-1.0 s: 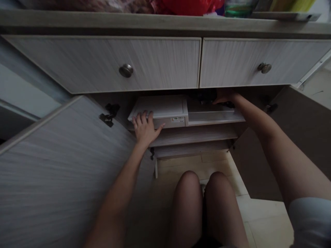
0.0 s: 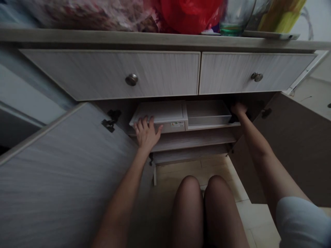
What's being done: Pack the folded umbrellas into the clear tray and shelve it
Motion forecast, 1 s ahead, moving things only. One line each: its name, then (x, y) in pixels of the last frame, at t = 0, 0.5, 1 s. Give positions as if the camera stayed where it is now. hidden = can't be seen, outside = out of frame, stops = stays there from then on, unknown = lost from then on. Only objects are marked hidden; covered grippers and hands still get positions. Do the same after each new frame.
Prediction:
wood-grain cabinet door: (70, 183) (70, 183) (117, 162)
wood-grain cabinet door: (287, 148) (287, 148) (265, 141)

